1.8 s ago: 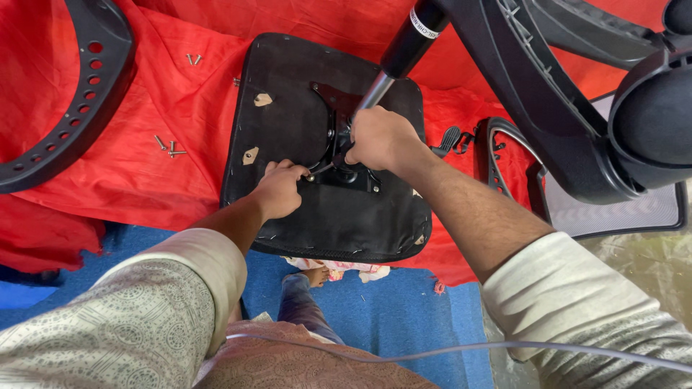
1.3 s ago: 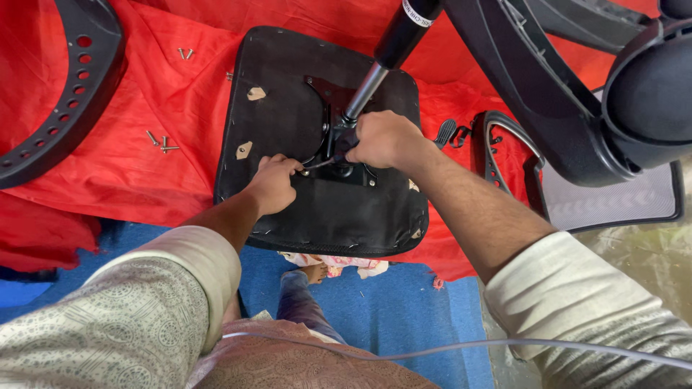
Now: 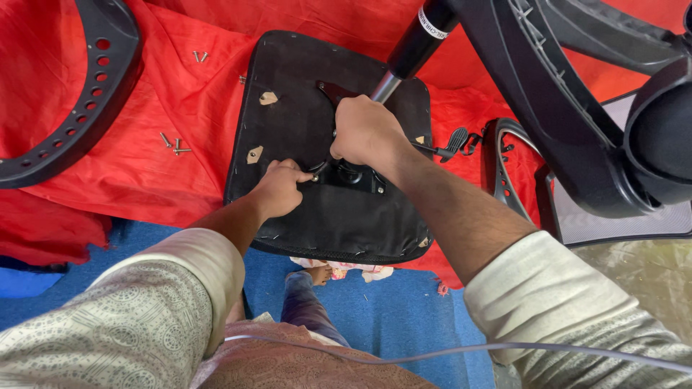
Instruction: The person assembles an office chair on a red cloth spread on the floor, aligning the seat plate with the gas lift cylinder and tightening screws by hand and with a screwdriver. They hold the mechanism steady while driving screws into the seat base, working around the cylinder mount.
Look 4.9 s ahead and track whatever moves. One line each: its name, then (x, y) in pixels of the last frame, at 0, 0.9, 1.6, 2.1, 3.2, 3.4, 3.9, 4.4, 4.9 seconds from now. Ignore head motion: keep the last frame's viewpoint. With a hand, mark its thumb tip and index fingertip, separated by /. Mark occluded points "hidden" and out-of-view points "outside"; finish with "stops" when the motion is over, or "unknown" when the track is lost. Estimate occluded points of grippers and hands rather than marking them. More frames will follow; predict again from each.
right hand: (341, 155)/(351, 142) (357, 160)/(359, 148) (361, 148)/(358, 146) (357, 162)/(358, 153) (355, 159)/(357, 148) (350, 160)/(356, 149) (366, 178)/(359, 146) (361, 158)/(357, 147) (362, 162)/(369, 150)

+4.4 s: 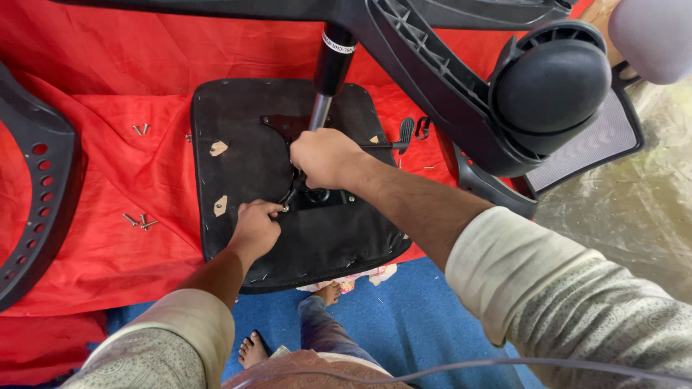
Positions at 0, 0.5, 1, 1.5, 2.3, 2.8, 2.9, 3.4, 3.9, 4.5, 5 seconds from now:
black-handled screwdriver: (298, 183) (298, 185) (303, 198) (344, 218) (407, 185) (425, 156) (425, 152) (416, 150) (402, 147) (396, 154) (419, 141)
silver screw: (284, 207) (286, 209) (288, 208) (304, 156) stops
silver screw: hidden hidden hidden hidden (383, 146) (383, 146) (383, 146) (383, 146) (387, 153) (382, 165) (399, 153)
left hand: (270, 224)/(282, 210) (271, 227)/(284, 211) (274, 236)/(285, 205) (276, 230)/(287, 206) (339, 189)/(342, 184) (357, 159)/(358, 156) (362, 156)/(362, 153) (378, 165)/(376, 159) (382, 166)/(377, 162) (388, 171)/(384, 171) (395, 157)/(389, 158)
right hand: (314, 180)/(307, 172) (315, 184)/(319, 171) (317, 194)/(326, 187) (350, 224)/(355, 232) (397, 187)/(403, 196) (413, 161)/(417, 165) (413, 159)/(417, 162) (404, 153)/(407, 154) (392, 150)/(391, 152) (386, 157)/(392, 158) (409, 142)/(410, 146)

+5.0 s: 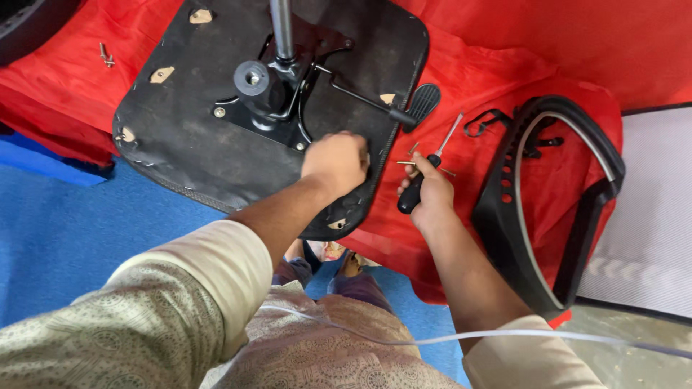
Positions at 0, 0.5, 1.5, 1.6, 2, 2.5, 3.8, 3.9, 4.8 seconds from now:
black-handled screwdriver: (432, 162) (369, 104) outside outside outside outside outside outside outside
silver screw: (407, 163) (346, 125) outside hidden hidden hidden (292, 2) (293, 7) (294, 13)
left hand: (361, 162)/(358, 159) (349, 132)/(345, 135) outside outside (288, 2)/outside outside/(293, 4) (273, 27)/(293, 11) (273, 29)/(293, 12) (274, 32)/(292, 17)
right hand: (416, 155)/(415, 161) (350, 121)/(350, 119) outside outside outside outside outside outside outside

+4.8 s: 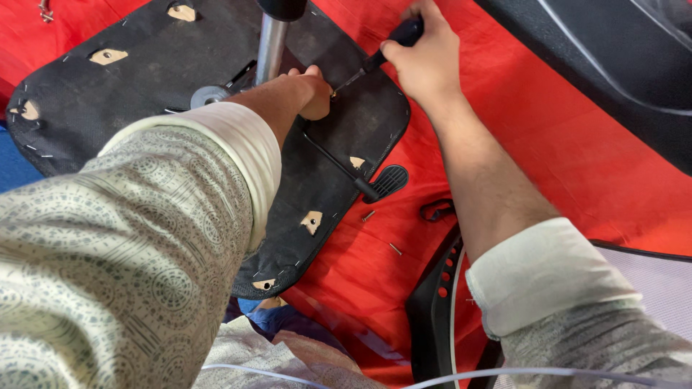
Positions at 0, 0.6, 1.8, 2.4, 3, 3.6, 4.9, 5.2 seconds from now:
black-handled screwdriver: (378, 57) (362, 53) (356, 59) (363, 68) (368, 62) (377, 67) (372, 64) (369, 67)
silver screw: (333, 94) (328, 101) (330, 107) (330, 116) (338, 118) (351, 118) (343, 114) (336, 117)
black wheeled chair base with gas lift: (605, 59) (605, 59) (605, 59) (605, 59) (605, 59) outside outside (528, 84)
left hand: (309, 107)/(327, 95) (313, 131)/(317, 109) (324, 107)/(349, 89) (328, 113)/(332, 95) (358, 67)/(332, 84) (347, 38)/outside (334, 28)/outside (306, 83)/(259, 66)
right hand: (388, 43)/(406, 21) (369, 34)/(379, 14) (377, 50)/(359, 28) (371, 52)/(369, 36) (374, 51)/(381, 18) (383, 52)/(386, 20) (378, 55)/(384, 22) (373, 49)/(382, 21)

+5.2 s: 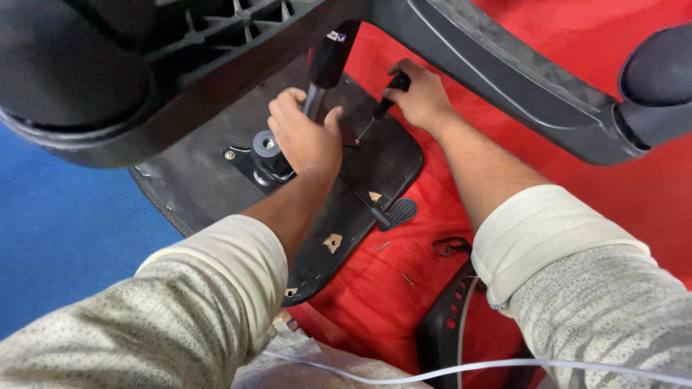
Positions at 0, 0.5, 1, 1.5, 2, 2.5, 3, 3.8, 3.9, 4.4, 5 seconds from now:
black-handled screwdriver: (384, 106) (379, 112) (368, 115) (370, 114) (373, 111) (374, 113) (370, 111) (372, 108) (374, 107) stops
left hand: (335, 113)/(304, 100) (341, 159)/(355, 142) (337, 161)/(343, 152) (332, 166)/(343, 155) (335, 164)/(345, 147) (348, 138)/(352, 122) (372, 123)/(369, 111) (377, 120)/(374, 108) (376, 118)/(375, 108) (375, 112)/(376, 101) (380, 118)/(382, 98)
right hand: (387, 93)/(394, 74) (381, 101)/(393, 81) (375, 104)/(378, 85) (376, 95)/(385, 85) (379, 86)/(389, 78) (382, 83)/(387, 79) (375, 87)/(382, 79) (377, 91)/(379, 77) (377, 89)/(382, 75) (379, 88)/(385, 75) (378, 85)/(386, 82)

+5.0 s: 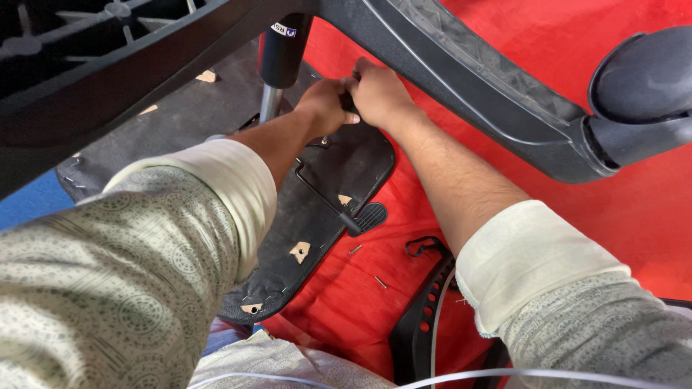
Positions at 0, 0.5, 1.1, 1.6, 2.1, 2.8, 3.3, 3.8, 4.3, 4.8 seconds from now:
left hand: (354, 119)/(355, 96) (358, 118)/(354, 103) (355, 116)/(345, 103) (352, 119)/(345, 102) (352, 119)/(356, 105) (350, 121)/(346, 110) stops
right hand: (350, 81)/(358, 78) (344, 86)/(355, 76) (344, 84)/(354, 77) (345, 84)/(358, 79) (350, 90)/(362, 84) (353, 91)/(356, 82) (352, 87)/(358, 69) (347, 91)/(357, 77) (346, 84)/(353, 66) (349, 80)/(357, 65)

